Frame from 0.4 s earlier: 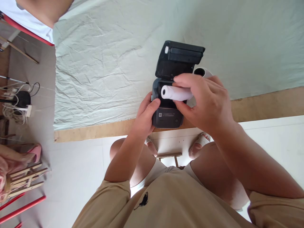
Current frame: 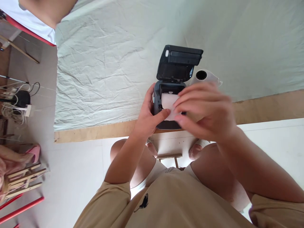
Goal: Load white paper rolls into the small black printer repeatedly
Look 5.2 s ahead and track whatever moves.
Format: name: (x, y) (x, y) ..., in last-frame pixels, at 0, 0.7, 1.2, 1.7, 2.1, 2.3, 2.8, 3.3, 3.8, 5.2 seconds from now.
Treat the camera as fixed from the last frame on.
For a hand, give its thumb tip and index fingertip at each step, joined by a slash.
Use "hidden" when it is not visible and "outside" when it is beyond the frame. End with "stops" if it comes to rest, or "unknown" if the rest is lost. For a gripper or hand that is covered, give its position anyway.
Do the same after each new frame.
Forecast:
thick white paper roll with narrow core: (170, 103) (171, 117) (171, 117) (170, 117) (171, 116) (170, 116) (173, 103) (178, 105) hidden (236, 68)
thin white paper roll with wide black core: (200, 77) (200, 77) (200, 77) (200, 77) (200, 77) (200, 77) (200, 77) (200, 77) (200, 77) (175, 100)
left hand: (173, 106)/(159, 84) (168, 103)/(162, 90) (168, 105)/(161, 91) (169, 103)/(162, 92) (156, 95)/(163, 91) (148, 90)/(159, 94) (160, 95)/(168, 91) (162, 95)/(168, 93) stops

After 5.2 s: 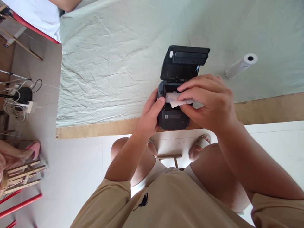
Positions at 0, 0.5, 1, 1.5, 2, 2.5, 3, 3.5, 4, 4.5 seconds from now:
thin white paper roll with wide black core: (179, 99) (175, 103) (177, 113) (176, 112) (174, 106) (179, 100) (233, 62) (205, 77) stops
left hand: (166, 92)/(170, 92) (177, 108)/(161, 81) (173, 101)/(164, 85) (153, 86)/(166, 88) (152, 84)/(166, 92) (163, 89)/(170, 101) (154, 84)/(169, 96) (153, 85)/(169, 94) (154, 85)/(169, 95) (155, 85)/(167, 97)
right hand: (182, 98)/(178, 105) (205, 87)/(214, 53) (178, 100)/(175, 82) (185, 95)/(179, 76) (189, 95)/(192, 86) (184, 98)/(182, 103) (218, 68)/(213, 57) (193, 86)/(199, 72) (224, 72)/(240, 52) (223, 71)/(237, 43)

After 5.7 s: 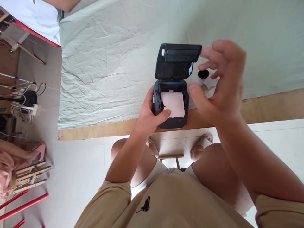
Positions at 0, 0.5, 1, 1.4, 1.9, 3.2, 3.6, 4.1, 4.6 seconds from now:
thick white paper roll with narrow core: (173, 103) (172, 116) (172, 112) (171, 113) (171, 113) hidden (236, 67) stops
thin white paper roll with wide black core: (202, 77) (202, 77) (202, 77) (202, 77) (202, 77) (202, 77) (202, 77) (209, 77) (176, 98)
left hand: (174, 108)/(162, 86) (168, 103)/(164, 92) (150, 87)/(164, 92) (148, 86)/(155, 104) (149, 85)/(160, 98) (160, 91)/(164, 92) (160, 91)/(164, 92) (161, 92)/(163, 92) (162, 93)/(165, 93)
right hand: (194, 83)/(202, 56) (177, 101)/(199, 105) (176, 95)/(196, 103) (177, 104)/(195, 97) (181, 105)/(193, 101) unknown

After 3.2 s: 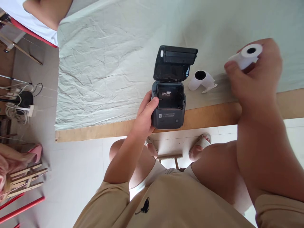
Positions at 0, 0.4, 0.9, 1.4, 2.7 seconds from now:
thin white paper roll with wide black core: (198, 80) (198, 80) (204, 78) (173, 99) (169, 114)
left hand: (157, 92)/(162, 93) (158, 92)/(161, 93) (158, 93)/(161, 93) (159, 94)/(163, 94) (166, 96)/(164, 93)

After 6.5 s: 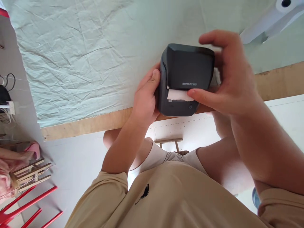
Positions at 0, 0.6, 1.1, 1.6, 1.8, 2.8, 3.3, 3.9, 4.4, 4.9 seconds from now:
small black printer: (184, 81) (181, 84) (182, 85) (181, 85) (182, 85) (181, 85) (181, 85) (181, 85) (180, 86) (183, 87)
thick white paper roll with narrow core: (267, 20) (267, 20) (267, 20) (267, 20) (267, 20) (251, 34) (247, 41) (299, 6) (182, 84) (185, 90)
thin white paper roll with wide black core: (181, 95) (185, 77) (256, 29) (243, 44) (240, 46) (223, 49) stops
left hand: (162, 60)/(171, 70) (173, 63)/(178, 63) (169, 66)/(175, 66) (168, 69)/(175, 67) (170, 66)/(176, 69) (169, 68)/(175, 67) (171, 66)/(174, 75) (170, 66)/(175, 70) (180, 72)/(175, 69) (192, 96)/(172, 60)
right hand: (186, 96)/(192, 46) (184, 80)/(187, 79) (247, 41)/(255, 15) unknown

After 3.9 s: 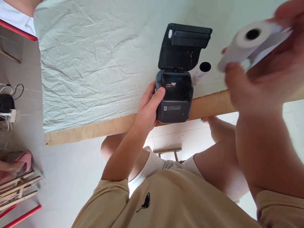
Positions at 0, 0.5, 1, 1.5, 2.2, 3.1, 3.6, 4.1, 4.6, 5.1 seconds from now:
thick white paper roll with narrow core: (246, 47) (174, 96) (177, 100) (176, 110) (177, 109) (176, 92) (181, 98) (245, 55) (237, 57) (237, 57)
thin white paper roll with wide black core: (201, 72) (201, 72) (201, 72) (201, 72) (201, 72) (201, 72) (201, 72) (201, 72) (201, 71) (213, 71)
left hand: (164, 82)/(169, 84) (171, 86)/(169, 84) (182, 105)/(167, 77) (175, 93)/(168, 83) (169, 85)/(171, 79) (159, 77)/(170, 86) (169, 84)/(171, 91) (165, 84)/(169, 88) stops
right hand: (208, 76)/(242, 33) (180, 100)/(179, 102) (215, 76)/(216, 55) (177, 97)/(201, 106) (178, 97)/(201, 105) (205, 71)/(224, 83) (184, 102)/(177, 87) (224, 66)/(225, 55) (196, 82)/(198, 59) (198, 82)/(216, 46)

